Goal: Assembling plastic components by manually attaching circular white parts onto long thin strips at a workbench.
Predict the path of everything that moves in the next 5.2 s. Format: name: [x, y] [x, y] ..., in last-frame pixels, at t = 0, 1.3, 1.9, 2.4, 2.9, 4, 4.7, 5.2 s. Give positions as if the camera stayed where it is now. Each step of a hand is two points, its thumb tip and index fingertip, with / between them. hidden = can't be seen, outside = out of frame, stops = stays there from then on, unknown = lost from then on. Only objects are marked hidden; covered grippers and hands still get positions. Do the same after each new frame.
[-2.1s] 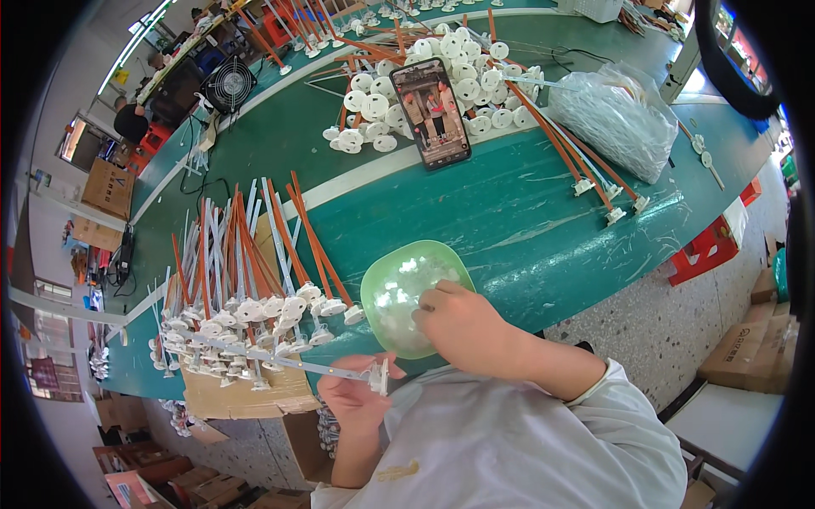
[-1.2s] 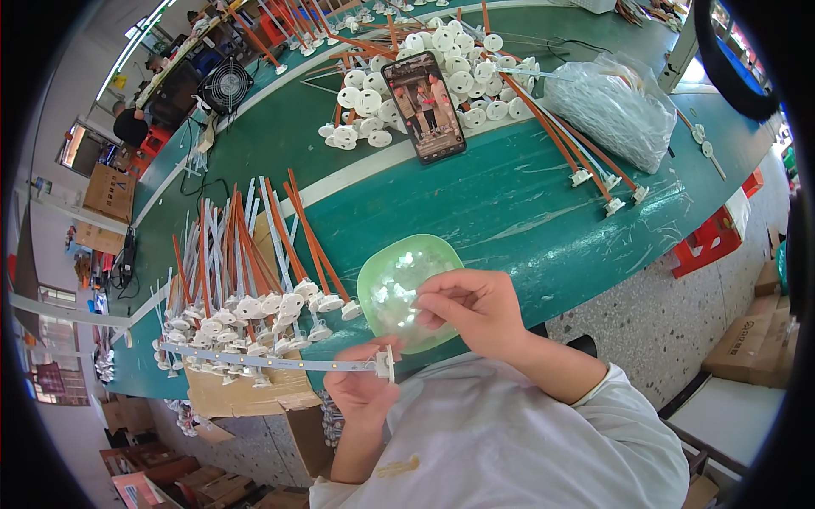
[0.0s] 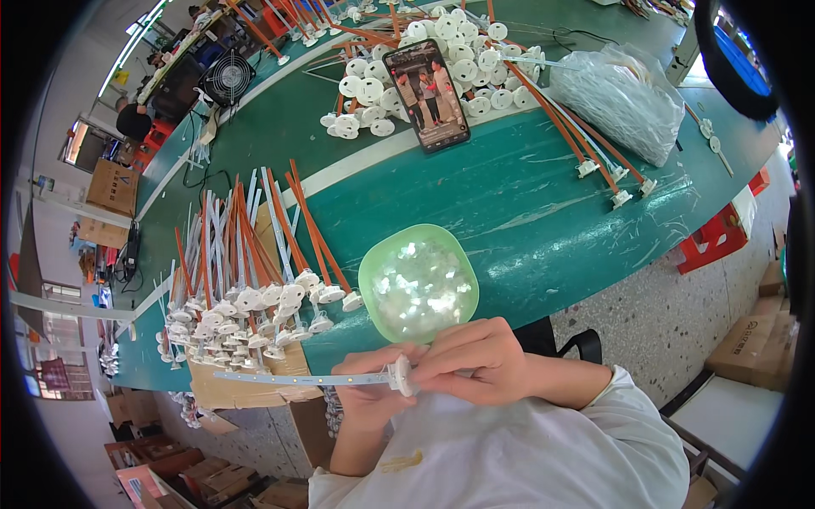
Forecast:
LED strip with round white base: [325, 380] [310, 380] [163, 293] [169, 293] hidden hidden hidden hidden
LED strip with round white base: hidden hidden hidden hidden [558, 105] [308, 108] [294, 186] [312, 189]
left hand: [420, 400]/[401, 345] [420, 399]/[384, 332] [217, 326]/[191, 291] [195, 314]/[176, 295] [291, 354]/[275, 341] [358, 242]/[365, 208] [360, 263]/[382, 235] [358, 264]/[380, 240]
right hand: [430, 379]/[419, 377] [436, 387]/[431, 382] [559, 259]/[574, 265] [585, 233]/[597, 237] [579, 115]/[574, 107] [383, 245]/[364, 235] [388, 265]/[370, 256] [392, 268]/[367, 255]

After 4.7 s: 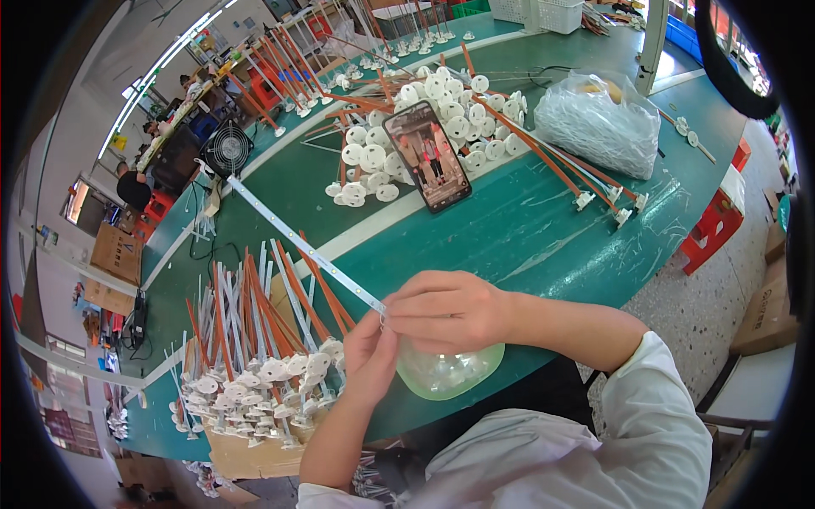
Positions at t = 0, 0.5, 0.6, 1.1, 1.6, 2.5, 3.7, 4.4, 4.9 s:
LED strip with round white base: [316, 257] [333, 259] [341, 258] [311, 272] [322, 275] [316, 287] [319, 293] [315, 347] [318, 349]
left hand: [387, 326]/[404, 298] [386, 328]/[403, 303] [382, 330]/[404, 306] [380, 326]/[382, 290] [399, 336]/[398, 301] [401, 340]/[394, 302] [363, 335]/[377, 296] [384, 356]/[369, 300] [402, 358]/[386, 306]
right hand: [416, 325]/[399, 318] [420, 328]/[396, 317] [416, 329]/[397, 318] [450, 334]/[448, 319] [461, 354]/[462, 345] [439, 346]/[438, 342] [418, 309]/[408, 303] [423, 317]/[418, 311] [424, 337]/[416, 332]

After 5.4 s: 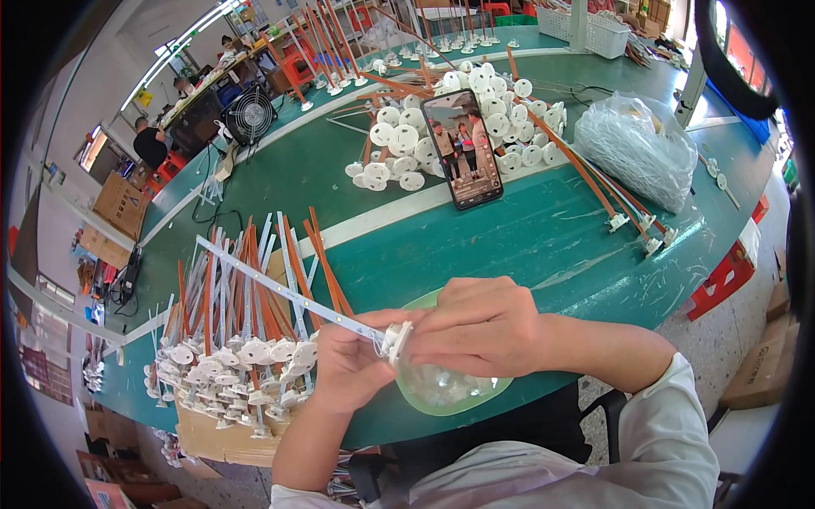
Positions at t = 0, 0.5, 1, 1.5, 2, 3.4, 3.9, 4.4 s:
LED strip with round white base: [303, 302] [315, 310] [292, 247] [181, 297] hidden hidden hidden hidden
orange-backed LED strip with round white base: [590, 179] [590, 179] [590, 179] [588, 134] [443, 119] [339, 224] [348, 218] [351, 218]
left hand: [395, 373]/[401, 308] [404, 354]/[406, 302] [390, 321]/[354, 262] [209, 340]/[191, 322] [424, 326]/[419, 269] [424, 322]/[428, 304] [418, 322]/[426, 296] [417, 317]/[425, 293]
right hand: [431, 353]/[418, 346] [439, 344]/[431, 335] [441, 300]/[456, 282] [619, 194]/[627, 199] [467, 247]/[453, 251] [439, 314]/[428, 307] [439, 316]/[425, 307] [432, 312]/[423, 299]

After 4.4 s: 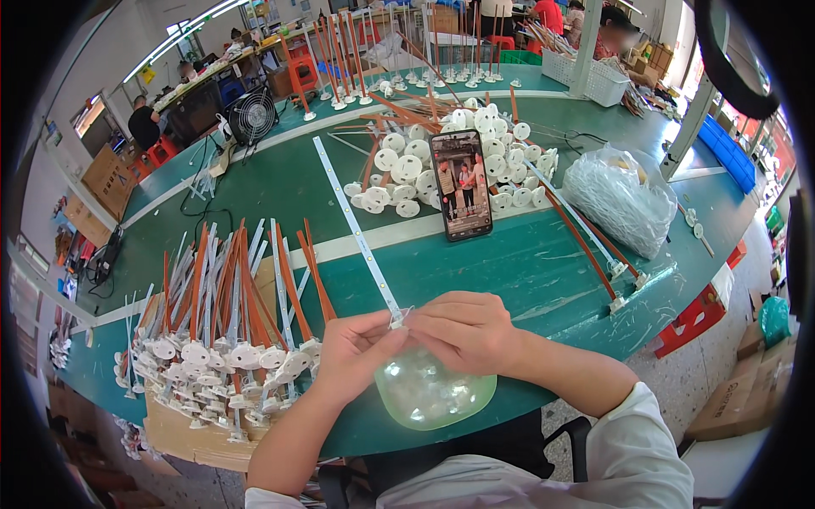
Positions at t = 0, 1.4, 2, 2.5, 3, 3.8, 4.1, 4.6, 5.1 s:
orange-backed LED strip with round white base: [359, 239] [355, 254] [351, 263] [358, 274] [349, 271] [325, 276] [329, 273] [328, 273] [334, 270]
left hand: [405, 336]/[413, 315] [392, 325]/[397, 306] [378, 321]/[392, 297] [375, 313]/[400, 303] [377, 317]/[400, 298] [366, 313]/[391, 294] [369, 315]/[397, 297] [373, 318]/[396, 297] [369, 310]/[395, 294]
right hand: [421, 333]/[415, 320] [447, 388]/[440, 382] [423, 329]/[423, 323] [421, 355]/[411, 345] [422, 356]/[411, 343] [421, 340]/[416, 330] [416, 340]/[418, 333] [429, 337]/[423, 323] [434, 339]/[424, 324]

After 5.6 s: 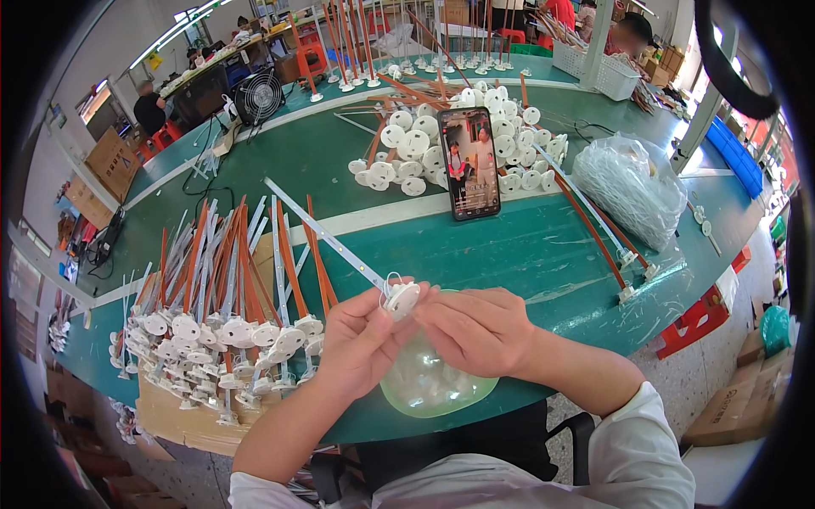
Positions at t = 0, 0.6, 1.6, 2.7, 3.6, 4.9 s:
orange-backed LED strip with round white base: [337, 247] [338, 252] [283, 191] hidden hidden hidden
orange-backed LED strip with round white base: [597, 235] [597, 235] hidden [416, 166] [393, 176] [297, 217]
left hand: [386, 315]/[411, 279] [384, 314]/[409, 286] [305, 302]/[288, 302] [456, 313]/[459, 279] [426, 331]/[421, 298] [405, 316]/[386, 256]
right hand: [432, 315]/[427, 308] [425, 325]/[417, 312] [522, 248]/[534, 234] [447, 267]/[447, 262] [454, 320]/[449, 313] [437, 374]/[430, 359]

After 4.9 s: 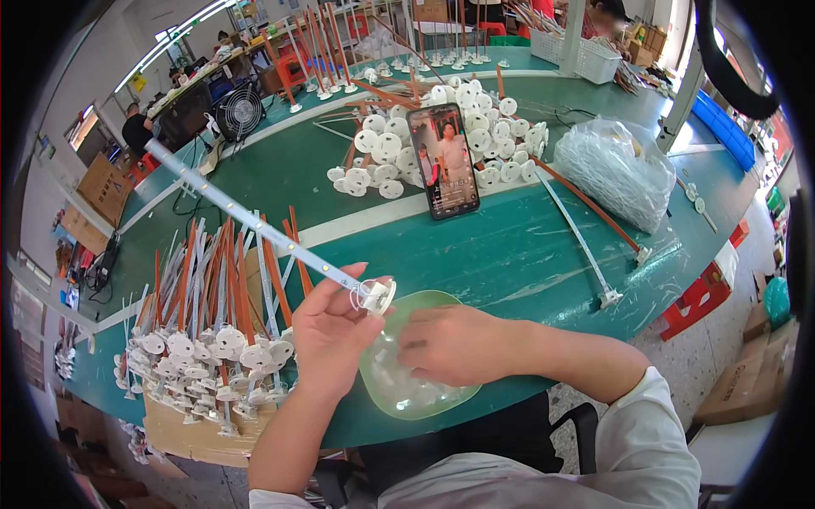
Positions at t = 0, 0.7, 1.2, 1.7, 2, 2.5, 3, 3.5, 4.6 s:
orange-backed LED strip with round white base: [270, 233] [298, 325] [305, 325] [301, 310] [308, 309] [302, 303] [286, 443] outside [303, 475]
left hand: [385, 321]/[363, 263] [386, 347]/[370, 290] [387, 349]/[373, 298] [383, 355]/[374, 298] [396, 345]/[386, 297] [398, 336]/[390, 291] [425, 420]/[429, 373] [495, 492]/[499, 452] [440, 508]/[423, 473]
right hand: [426, 375]/[418, 361] [420, 322]/[418, 313] [413, 338]/[412, 328] [418, 342]/[418, 335] [423, 332]/[426, 327] [429, 331]/[426, 323] [477, 425]/[492, 435] [543, 483]/[557, 490] [467, 502]/[475, 497]

